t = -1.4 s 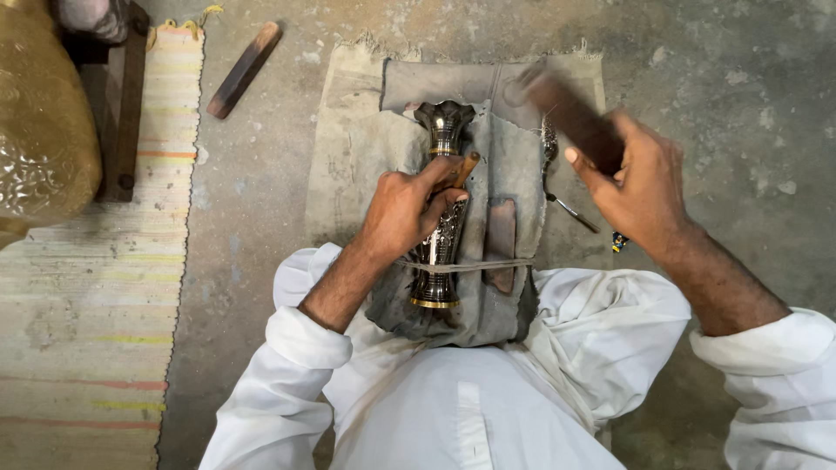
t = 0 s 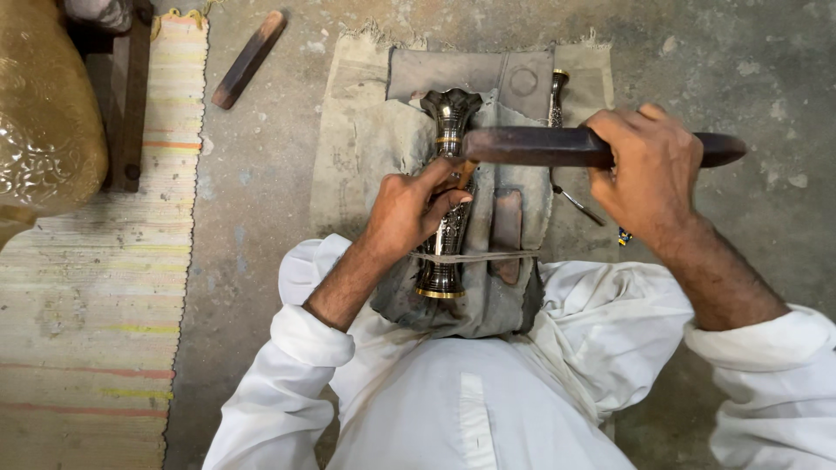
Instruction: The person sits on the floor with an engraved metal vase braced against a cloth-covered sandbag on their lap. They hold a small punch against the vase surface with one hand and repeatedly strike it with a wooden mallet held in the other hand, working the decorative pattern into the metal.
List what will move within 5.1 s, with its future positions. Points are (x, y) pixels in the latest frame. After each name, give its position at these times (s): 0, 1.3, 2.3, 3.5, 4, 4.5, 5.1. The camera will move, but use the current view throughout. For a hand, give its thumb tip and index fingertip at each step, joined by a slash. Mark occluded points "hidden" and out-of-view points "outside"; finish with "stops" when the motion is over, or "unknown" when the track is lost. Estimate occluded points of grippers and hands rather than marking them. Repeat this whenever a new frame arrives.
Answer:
long dark wooden mallet: (604, 148) (594, 136) (600, 201) (579, 237) (605, 248) (624, 257) (616, 262)
small orange-brown punch: (458, 178) (467, 175) (433, 147) (489, 198) (490, 202) stops
left hand: (467, 197)/(460, 163) (471, 197)/(467, 159) (443, 168)/(440, 136) (483, 216)/(498, 188) (482, 216)/(499, 193) stops
right hand: (594, 157)/(594, 141) (591, 157)/(607, 140) (587, 220)/(576, 210) (575, 258)/(593, 221) (580, 251)/(613, 238) (586, 257)/(613, 247) (589, 271)/(617, 261)

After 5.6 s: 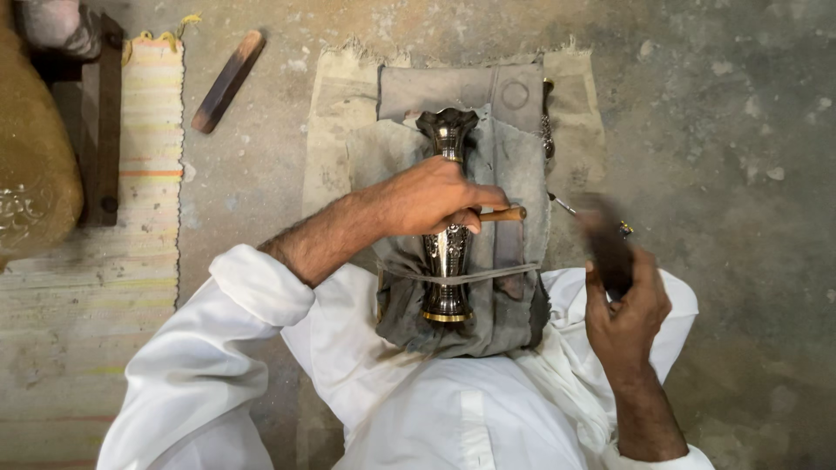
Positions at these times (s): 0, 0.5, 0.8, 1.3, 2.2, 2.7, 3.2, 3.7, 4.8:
long dark wooden mallet: (611, 258) (562, 267) (586, 255) (573, 253) (582, 255) (607, 256) (572, 265) (536, 273) (557, 271)
small orange-brown punch: (490, 217) (494, 209) (494, 208) (493, 208) (493, 211) (492, 211) (480, 197) (401, 213) (479, 242)
left hand: (482, 232)/(497, 207) (486, 229)/(500, 197) (484, 228)/(504, 194) (484, 225)/(499, 196) (486, 227)/(505, 198) (482, 227)/(501, 200) (478, 217)/(493, 186) (409, 229)/(409, 202) (481, 261)/(483, 227)
right hand: (590, 266)/(621, 242) (541, 288)/(557, 275) (555, 265)/(578, 253) (561, 271)/(584, 243) (568, 270)/(588, 245) (575, 264)/(602, 251) (565, 282)/(577, 257) (514, 293)/(518, 273) (544, 291)/(537, 268)

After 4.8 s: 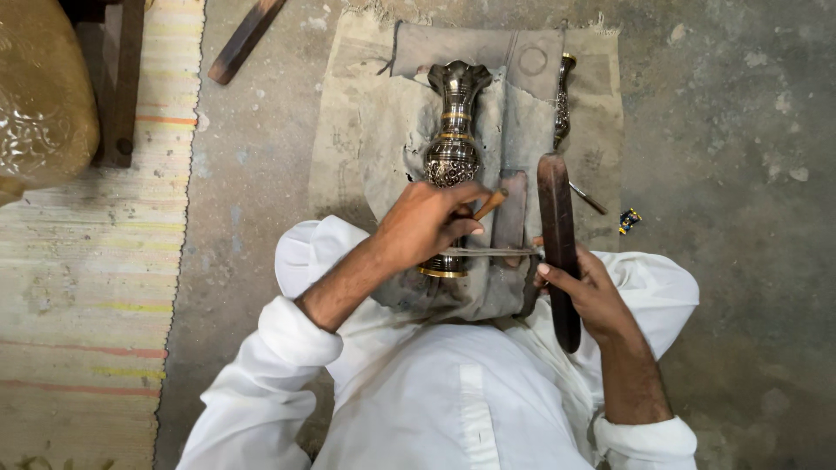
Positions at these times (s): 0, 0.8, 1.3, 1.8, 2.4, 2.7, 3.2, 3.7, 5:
long dark wooden mallet: (559, 251) (599, 230) (608, 224) (616, 211) (616, 199) (613, 212) (604, 194) (594, 184) (567, 152)
small orange-brown punch: (482, 210) (488, 213) (484, 211) (482, 210) (479, 213) (473, 212) (468, 212) (456, 215) (437, 216)
left hand: (482, 230)/(487, 196) (485, 230)/(487, 202) (481, 228)/(487, 198) (481, 226)/(486, 196) (477, 230)/(479, 199) (469, 226)/(477, 196) (465, 229)/(470, 197) (457, 230)/(461, 199) (444, 229)/(443, 198)
right hand: (544, 270)/(540, 247) (590, 245)/(599, 215) (600, 238)/(610, 211) (602, 227)/(618, 201) (600, 212)/(619, 192) (606, 222)/(605, 193) (602, 207)/(603, 178) (594, 205)/(594, 170) (570, 168)/(560, 133)

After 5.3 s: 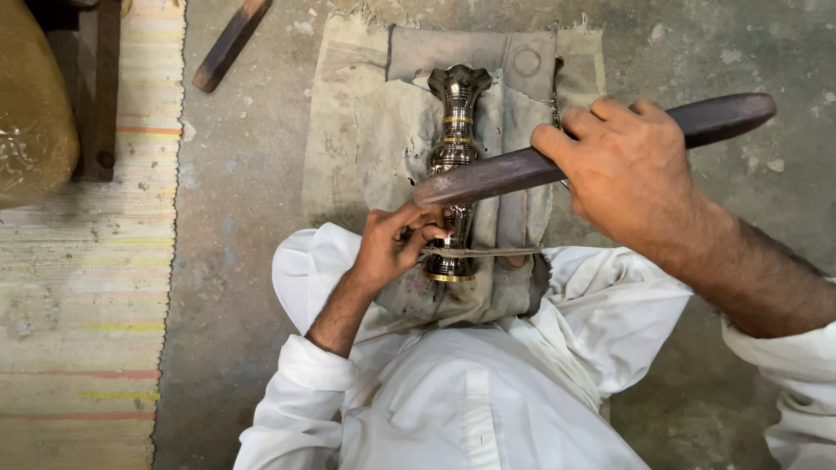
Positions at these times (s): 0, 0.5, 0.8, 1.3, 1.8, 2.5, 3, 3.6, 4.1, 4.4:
long dark wooden mallet: (590, 150) (585, 176) (600, 192) (616, 193) (616, 203) (613, 194) (625, 185) (612, 169) (602, 156) (581, 127)
small orange-brown punch: (431, 219) (448, 195) (489, 197) (488, 197) (484, 197) (476, 200) (471, 199) (459, 200) (450, 200) (445, 202)
left hand: (437, 228)/(440, 201) (465, 214)/(463, 178) (486, 212)/(489, 185) (486, 212)/(486, 188) (482, 212)/(482, 188) (478, 214)/(477, 187) (470, 217)/(471, 184) (457, 213)/(463, 177) (449, 212)/(455, 179) (448, 211)/(449, 181)
right hand: (575, 165)/(558, 143) (581, 197)/(580, 178) (588, 207)/(603, 181) (615, 214)/(621, 188) (612, 213)/(614, 191) (610, 201)/(609, 179) (606, 197)/(613, 176) (603, 182)/(606, 156) (592, 161)/(592, 143) (594, 157)/(589, 129)

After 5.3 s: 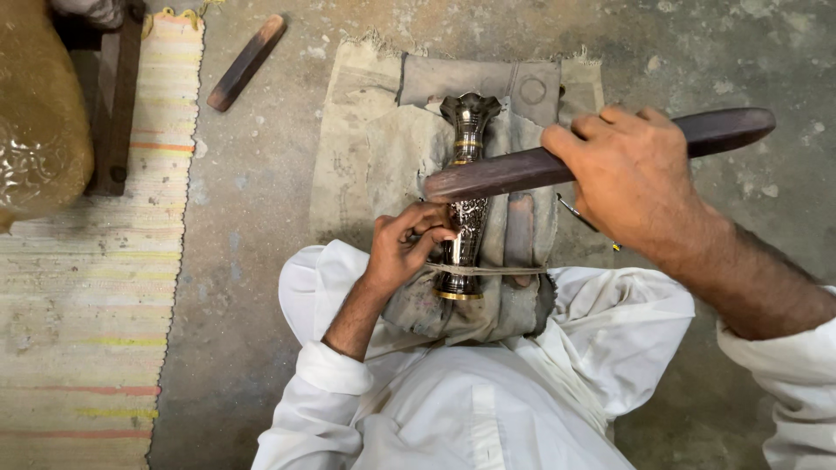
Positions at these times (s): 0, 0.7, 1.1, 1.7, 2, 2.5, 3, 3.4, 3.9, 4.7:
long dark wooden mallet: (598, 155) (575, 205) (575, 176) (608, 169) (591, 166) (600, 166) (594, 154) (605, 200) (618, 204) (615, 208)
small orange-brown punch: (438, 219) (443, 224) (441, 227) (438, 226) (441, 227) (446, 228) (446, 220) (462, 225) stops
left hand: (452, 227)/(449, 201) (452, 242)/(452, 211) (449, 236)/(451, 209) (452, 233)/(451, 211) (450, 236)/(451, 212) (445, 231)/(455, 206) (453, 231)/(453, 199) (471, 241)/(474, 212) (467, 241)/(472, 212) (460, 242)/(474, 214)
right hand: (584, 173)/(563, 145) (563, 230)/(580, 212) (575, 198)/(571, 160) (589, 187)/(571, 158) (577, 184)/(566, 151) (590, 183)/(580, 152) (594, 176)/(590, 142) (590, 217)/(594, 194) (604, 214)/(603, 186) (602, 220)/(602, 192)

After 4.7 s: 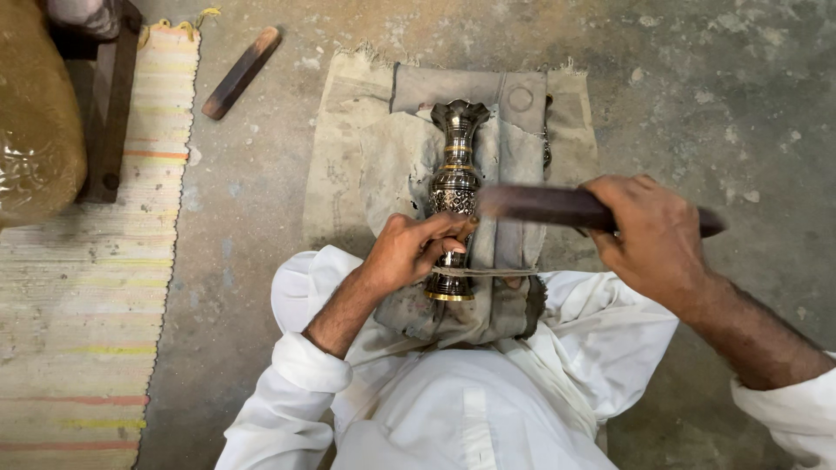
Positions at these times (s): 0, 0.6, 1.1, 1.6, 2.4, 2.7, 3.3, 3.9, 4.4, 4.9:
long dark wooden mallet: (601, 211) (617, 221) (621, 220) (610, 217) (612, 218) (601, 238) (620, 214) (589, 233) (612, 220) (599, 233)
small orange-brown punch: (460, 231) (460, 233) (457, 224) (474, 232) (477, 231) (475, 233) (475, 227) (484, 231) stops
left hand: (451, 247)/(465, 219) (444, 244)/(468, 219) (459, 241)/(467, 208) (476, 247)/(475, 221) (473, 247)/(477, 222) (474, 246)/(480, 220) (472, 243)/(475, 216) (482, 245)/(482, 221) stops
right hand: (589, 223)/(588, 196) (607, 237)/(597, 201) (612, 239)/(601, 202) (593, 229)/(611, 214) (585, 233)/(608, 217) (596, 248)/(595, 224) (597, 235)/(615, 215) (581, 247)/(593, 224) (580, 235)/(596, 222) (584, 243)/(599, 230)

